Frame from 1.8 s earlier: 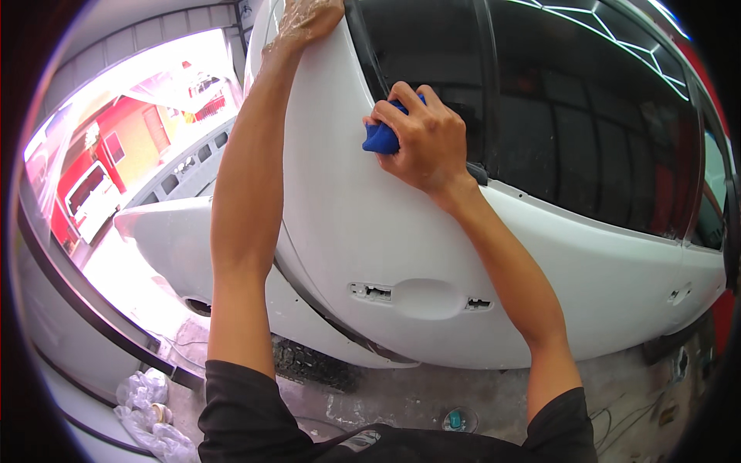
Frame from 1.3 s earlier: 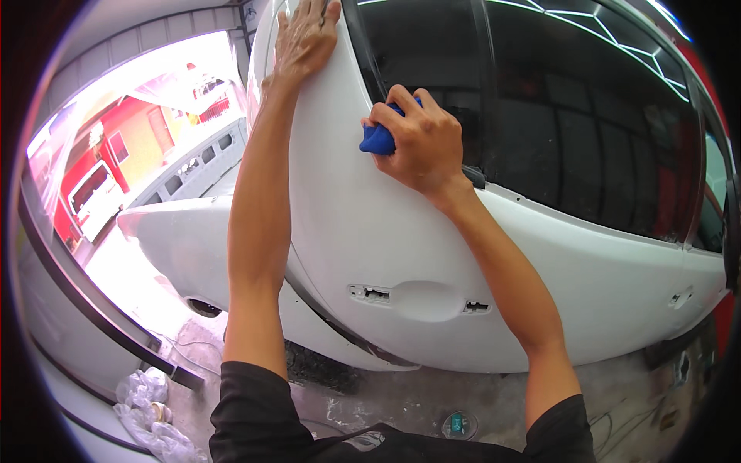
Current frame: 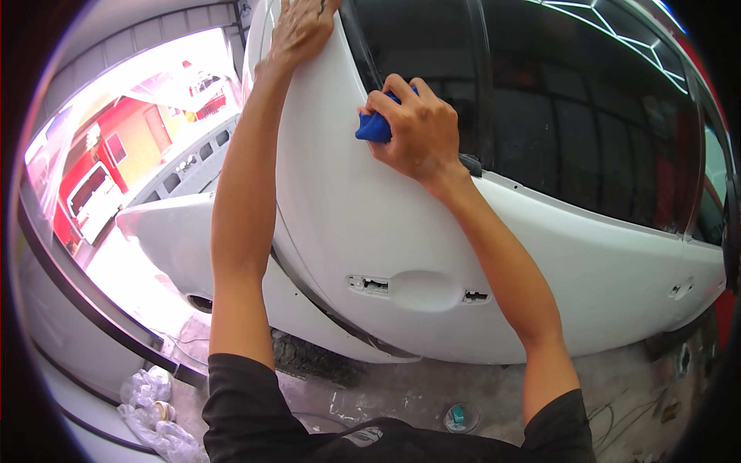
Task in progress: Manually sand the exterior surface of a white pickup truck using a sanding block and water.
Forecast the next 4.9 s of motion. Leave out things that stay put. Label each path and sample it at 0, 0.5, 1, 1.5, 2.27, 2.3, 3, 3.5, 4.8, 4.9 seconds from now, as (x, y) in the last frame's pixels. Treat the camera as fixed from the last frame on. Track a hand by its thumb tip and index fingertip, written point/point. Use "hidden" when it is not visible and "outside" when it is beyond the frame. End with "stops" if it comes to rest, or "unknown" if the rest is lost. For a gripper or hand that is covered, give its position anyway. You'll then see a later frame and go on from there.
grey sandpaper sanding pad: hidden hidden hidden hidden (292, 52) (305, 63) (289, 103) (280, 107) (353, 155) (326, 96)
blue cloth: (374, 127) (378, 124) (379, 126) (378, 125) (378, 124) (384, 124) (392, 124) (386, 122) (387, 126) (377, 124)
left hand: outside (345, 3)/outside (358, 23)/outside outside (306, 51)/(304, 25) (311, 62)/(309, 35) (288, 116)/(287, 88) (279, 113)/(278, 85) (345, 157)/(344, 125) (321, 112)/(320, 77)

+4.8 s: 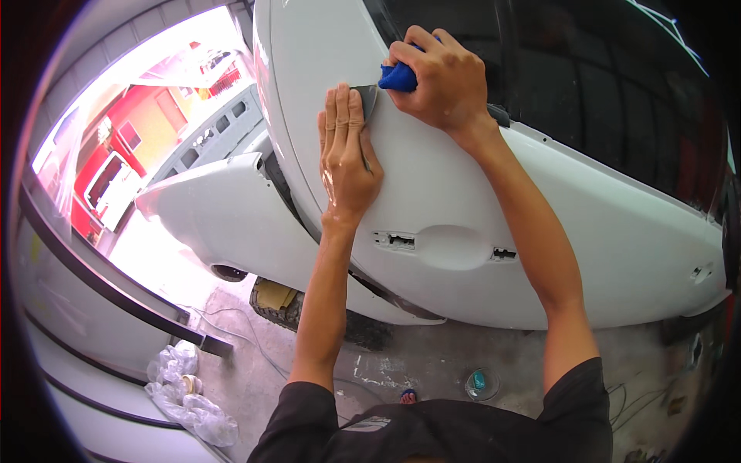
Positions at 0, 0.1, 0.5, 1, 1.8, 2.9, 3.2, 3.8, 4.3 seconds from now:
grey sandpaper sanding pad: (364, 109) (330, 51) (313, 23) (367, 54) (389, 80) (382, 25) (379, 21) (388, 43) (354, 40)
blue cloth: (398, 78) (388, 76) (385, 68) (441, 47) (435, 46) (454, 47) (458, 48) (454, 47) (445, 45)
left hand: (355, 112)/(352, 79) (326, 68)/(322, 34) (313, 33)/(308, 3) (362, 73)/(361, 38) (387, 95)/(376, 57) (386, 12)/outside (398, 19)/outside (411, 56)/(365, 26) (377, 56)/(341, 20)
right hand: (396, 72)/(394, 65) (386, 72)/(385, 63) (380, 62)/(384, 52) (425, 37)/(435, 34) (423, 32)/(432, 31) (438, 23)/(444, 34) (441, 24)/(449, 32) (434, 30)/(442, 40) (425, 28)/(434, 40)

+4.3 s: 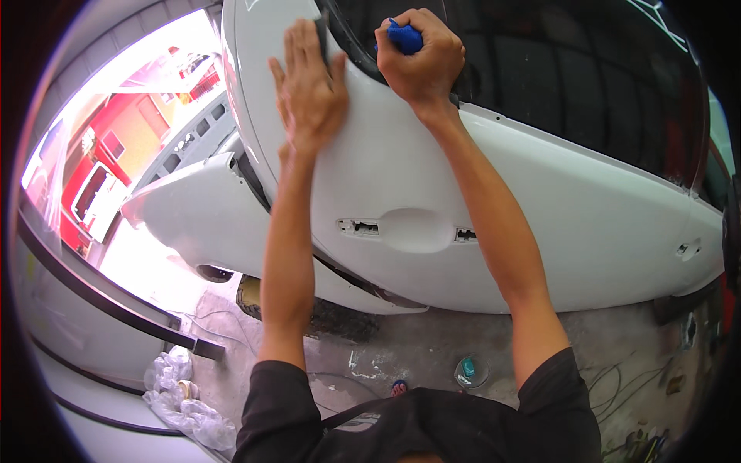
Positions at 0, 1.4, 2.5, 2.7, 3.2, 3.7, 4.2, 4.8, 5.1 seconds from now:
grey sandpaper sanding pad: (322, 39) (268, 47) (315, 147) (312, 130) (293, 139) (329, 182) (291, 145) (299, 168) (262, 61)
blue cloth: (404, 37) (386, 87) (276, 79) (305, 78) (276, 99) (265, 114) (343, 71) (349, 74) (337, 85)
left hand: (343, 53)/(309, 21) (271, 52)/(277, 60) (333, 167)/(305, 139) (330, 145)/(294, 114) (319, 151)/(275, 123) (353, 196)/(312, 171) (320, 160)/(280, 131) (326, 188)/(288, 154) (281, 80)/(253, 49)
right hand: (384, 23)/(393, 33) (370, 83)/(374, 71) (282, 82)/(261, 62) (314, 87)/(282, 54) (278, 91)/(263, 86) (265, 106)/(269, 101) (316, 63)/(341, 61) (319, 71)/(339, 68) (308, 72)/(323, 70)

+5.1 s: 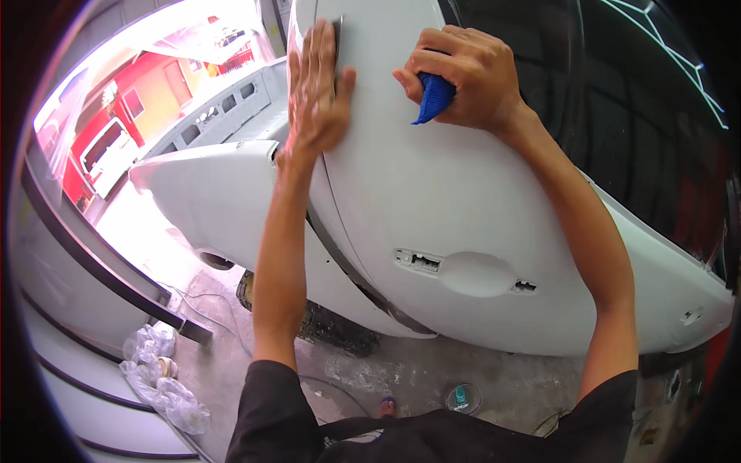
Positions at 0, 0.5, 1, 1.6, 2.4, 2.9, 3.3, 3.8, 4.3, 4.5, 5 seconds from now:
grey sandpaper sanding pad: (336, 42) (327, 63) (348, 150) (364, 132) (378, 121) (349, 73) (357, 62) (412, 138) (431, 204) (346, 78) (383, 146)
blue cloth: (434, 96) (433, 89) (430, 89) (425, 89) (411, 92) (416, 77) (423, 59) (429, 62) (426, 59) (407, 56) hidden
left hand: (354, 70)/(327, 25) (341, 68)/(319, 25) (377, 177)/(340, 130) (385, 158)/(354, 107) (396, 151)/(373, 98) (373, 78)/(337, 29) (385, 80)/(347, 29) (433, 172)/(404, 116) (438, 230)/(434, 182) (378, 112)/(340, 62) (413, 171)/(371, 122)
right hand: (402, 71)/(423, 74) (402, 67)/(421, 69) (403, 71)/(424, 70) (405, 66)/(423, 66) (394, 68)/(409, 68) (404, 56)/(417, 56) (422, 32)/(433, 36) (434, 36)/(445, 39) (438, 35)/(448, 34) (430, 30)/(439, 31) (446, 31)/(456, 34)

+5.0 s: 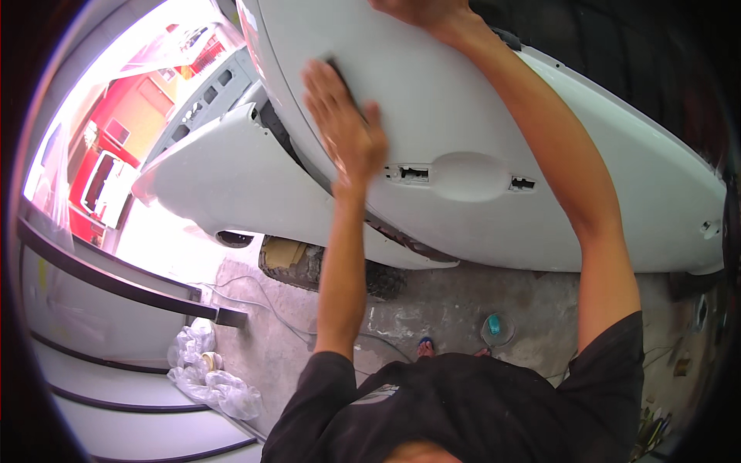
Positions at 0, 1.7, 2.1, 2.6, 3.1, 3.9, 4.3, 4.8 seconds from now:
grey sandpaper sanding pad: (340, 81) hidden (434, 74) (343, 2) outside (452, 62) (492, 87) (380, 22)
blue cloth: hidden (292, 4) (389, 18) (448, 43) (483, 45) (499, 47) (525, 47) (504, 43)
left hand: (375, 96)/(324, 64) (455, 99)/(421, 55) (434, 76)/(411, 35) (375, 33)/outside (403, 17)/outside (464, 85)/(420, 29) (514, 131)/(484, 69) (407, 47)/(360, 1)
right hand: outside (315, 3)/outside (383, 20)/(391, 17) (446, 39)/(438, 29) (460, 22)/(475, 26) (472, 21)/(487, 27) (504, 21)/(514, 26) (480, 19)/(490, 22)

